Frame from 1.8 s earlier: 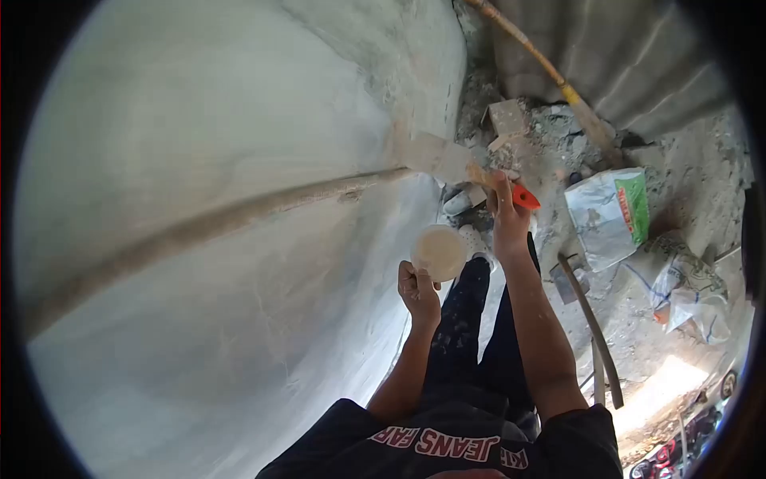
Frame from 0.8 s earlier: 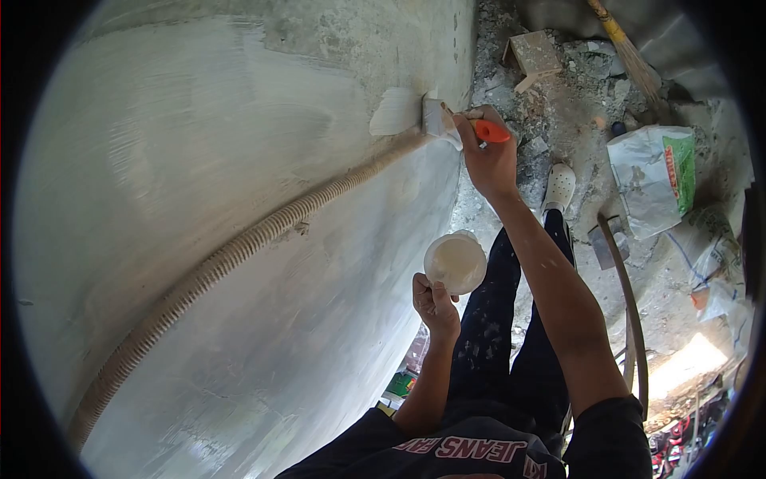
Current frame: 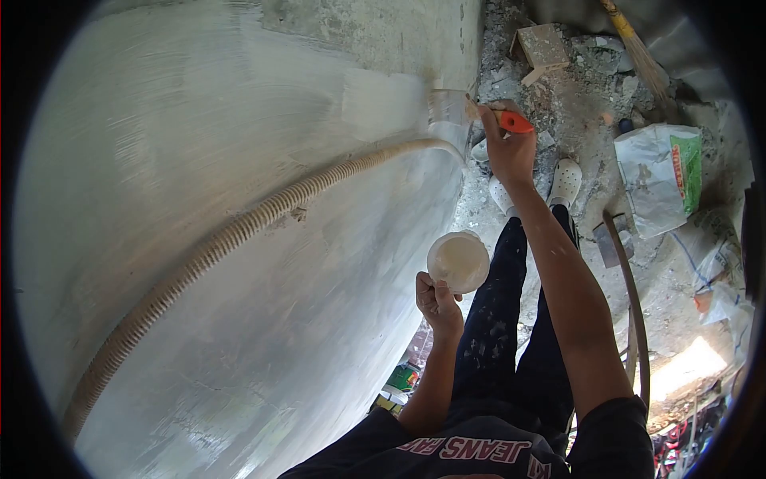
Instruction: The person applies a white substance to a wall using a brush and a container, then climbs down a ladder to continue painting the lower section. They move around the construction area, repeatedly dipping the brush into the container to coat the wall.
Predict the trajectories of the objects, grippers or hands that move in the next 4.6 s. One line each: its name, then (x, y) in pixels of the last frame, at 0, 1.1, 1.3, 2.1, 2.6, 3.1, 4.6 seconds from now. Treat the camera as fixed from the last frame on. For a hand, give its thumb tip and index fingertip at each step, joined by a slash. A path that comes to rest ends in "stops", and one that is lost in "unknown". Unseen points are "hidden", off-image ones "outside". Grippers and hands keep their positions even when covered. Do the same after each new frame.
paintbrush with orange-tipped handle: (473, 111) (436, 135) (419, 169) (475, 106) (440, 90) (478, 100) (483, 117)
small plastic paint cup: (458, 262) (472, 265) (465, 269) (476, 264) (471, 259) (479, 260) (484, 249)
left hand: (439, 276)/(436, 283) (452, 278)/(450, 285) (451, 276)/(449, 286) (457, 276)/(455, 285) (451, 272)/(449, 280) (459, 269)/(458, 280) (466, 259)/(462, 268)
right hand: (483, 112)/(486, 114) (452, 141)/(455, 141) (448, 175)/(449, 164) (483, 109)/(485, 108) (491, 96)/(477, 97) (485, 101)/(489, 100) (500, 122)/(496, 123)

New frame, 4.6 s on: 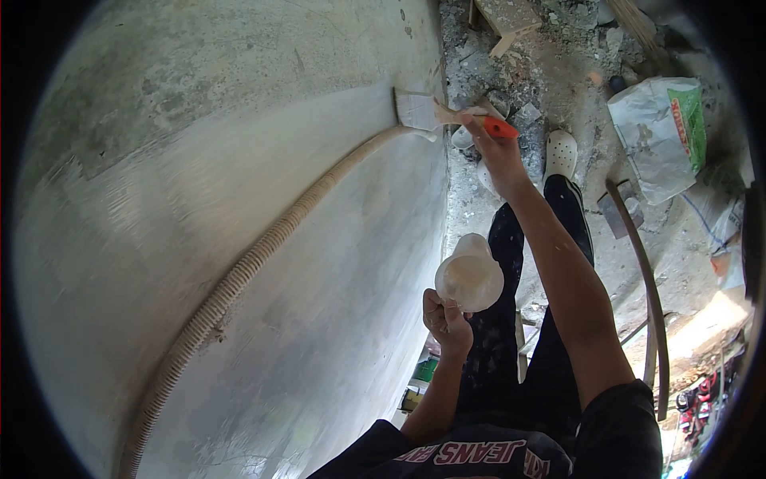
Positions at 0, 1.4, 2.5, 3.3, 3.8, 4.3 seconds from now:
paintbrush with orange-tipped handle: (446, 116) (470, 112) (453, 96) (393, 128) (291, 206) hidden
small plastic paint cup: (469, 278) (471, 257) (469, 249) (448, 275) (432, 313) (419, 354)
left hand: (449, 294)/(447, 301) (452, 272)/(449, 283) (449, 263)/(449, 274) (426, 294)/(428, 302) (411, 331)/(416, 336) (394, 370)/(399, 375)
right hand: (468, 118)/(464, 119) (469, 110)/(475, 112) (456, 94)/(456, 98) (417, 137)/(417, 137) (322, 213)/(332, 210) unknown

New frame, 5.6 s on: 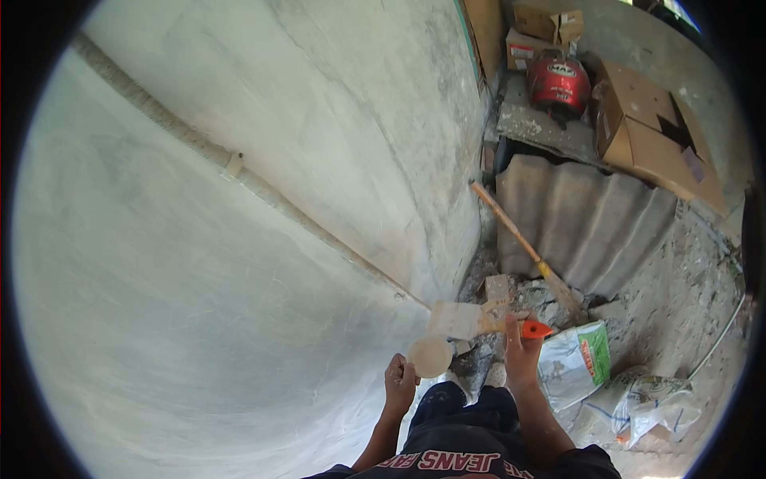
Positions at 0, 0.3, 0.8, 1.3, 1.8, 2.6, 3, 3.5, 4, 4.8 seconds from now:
paintbrush with orange-tipped handle: (486, 321) (468, 331) (423, 351) (396, 337) (427, 284) (391, 319) (362, 351) (352, 381) (351, 386) (346, 391)
small plastic paint cup: (430, 357) (429, 355) (411, 353) (398, 341) (417, 309) (390, 342) (364, 376) (357, 403) (356, 405) (352, 413)
left hand: (410, 360)/(408, 370) (408, 355)/(407, 364) (395, 349)/(394, 357) (375, 343)/(378, 354) (406, 324)/(410, 332) (385, 361)/(391, 370) (362, 394)/(369, 401) (357, 417)/(365, 424) (358, 420)/(364, 425) (352, 428)/(359, 433)
right hand: (508, 318)/(511, 324) (489, 322)/(497, 329) (433, 345)/(445, 345) (402, 335)/(412, 330) (436, 269)/(435, 265) (379, 322)/(360, 301) (486, 477)/outside outside outside (312, 371)/(310, 380)

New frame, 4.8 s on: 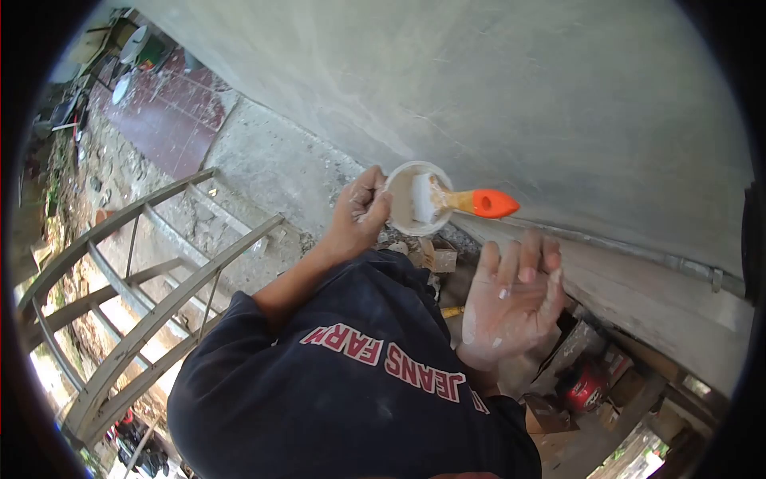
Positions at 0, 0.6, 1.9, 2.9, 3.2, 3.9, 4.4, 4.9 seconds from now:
paintbrush with orange-tipped handle: (455, 200) (438, 197) (450, 239) (413, 248) (388, 255) (182, 227) (96, 269) (76, 295)
small plastic paint cup: (416, 199) (401, 195) (403, 217) (362, 252) (347, 262) (182, 228) (112, 269) (95, 296)
left hand: (390, 193)/(381, 203) (375, 189)/(365, 200) (381, 206)/(372, 214) (355, 248)/(343, 250) (340, 259)/(330, 265) (180, 237)/(184, 247) (115, 284)/(123, 290) (100, 307)/(104, 305)
right hand: (572, 284)/(558, 267) (511, 246)/(529, 224) (448, 234)/(460, 236) (422, 245)/(428, 237) (395, 255)/(400, 247) (175, 218)/(182, 213) (93, 266)/(94, 262) (71, 295)/(73, 290)

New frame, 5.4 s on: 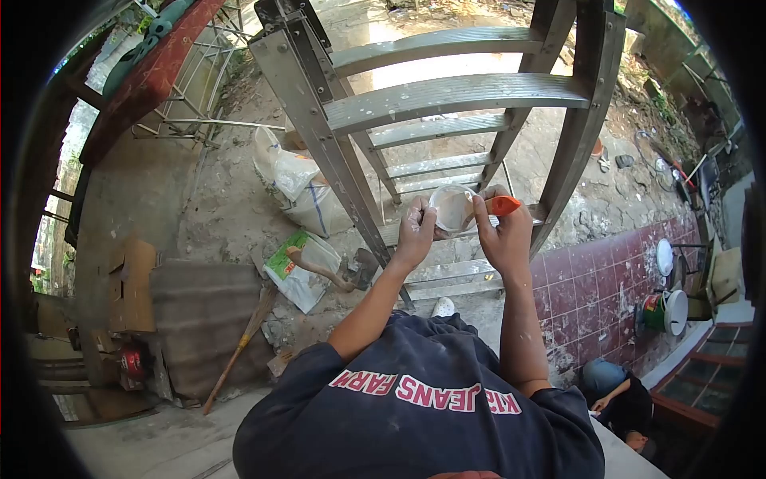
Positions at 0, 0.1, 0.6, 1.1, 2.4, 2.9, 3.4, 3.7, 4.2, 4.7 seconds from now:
paintbrush with orange-tipped handle: (476, 207) (474, 207) (476, 205) (497, 210) (498, 220) (514, 224) (493, 287) (399, 305) (244, 318) (204, 335)
left hand: (434, 206)/(433, 215) (430, 208)/(428, 216) (424, 214)/(418, 222) (421, 208)/(418, 221) (393, 221)/(399, 229) (393, 221)/(402, 236) (401, 268)/(406, 276) (310, 299)/(320, 293) (222, 385)/(220, 383) (210, 433)/(213, 428)
right hand: (479, 199)/(488, 208) (477, 198)/(487, 210) (483, 193)/(487, 203) (518, 198)/(514, 204) (507, 230)/(504, 229) (512, 238)/(514, 235) (475, 283)/(476, 284) (383, 303)/(388, 302) (242, 317)/(244, 321) (204, 336)/(206, 337)

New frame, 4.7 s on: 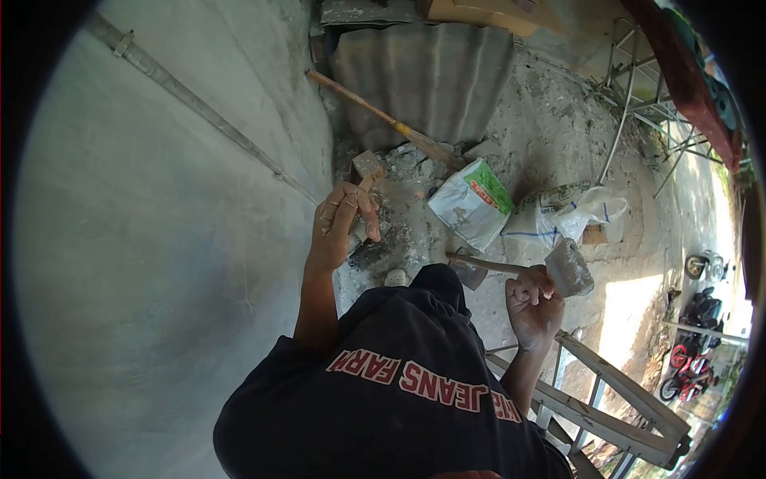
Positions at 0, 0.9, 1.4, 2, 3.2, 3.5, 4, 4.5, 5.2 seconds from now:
paintbrush with orange-tipped handle: (559, 278) (450, 44) outside (269, 27) (280, 39) (303, 76) (276, 11) (284, 24) (304, 53)
left hand: (354, 197)/(368, 206) (319, 150)/(347, 169) (301, 125)/(328, 105) (272, 214)/(312, 180) (298, 101)/(325, 99) (303, 75)/(330, 83) (343, 84)/(360, 109) (381, 118)/(387, 136) (376, 128)/(378, 133)
right hand: (556, 273)/(555, 280) (472, 37)/(461, 38) outside (284, 20)/(287, 25) (289, 30)/(296, 32) (308, 69)/(313, 73) outside/(290, 3) (298, 15)/(301, 19) (309, 43)/(312, 48)

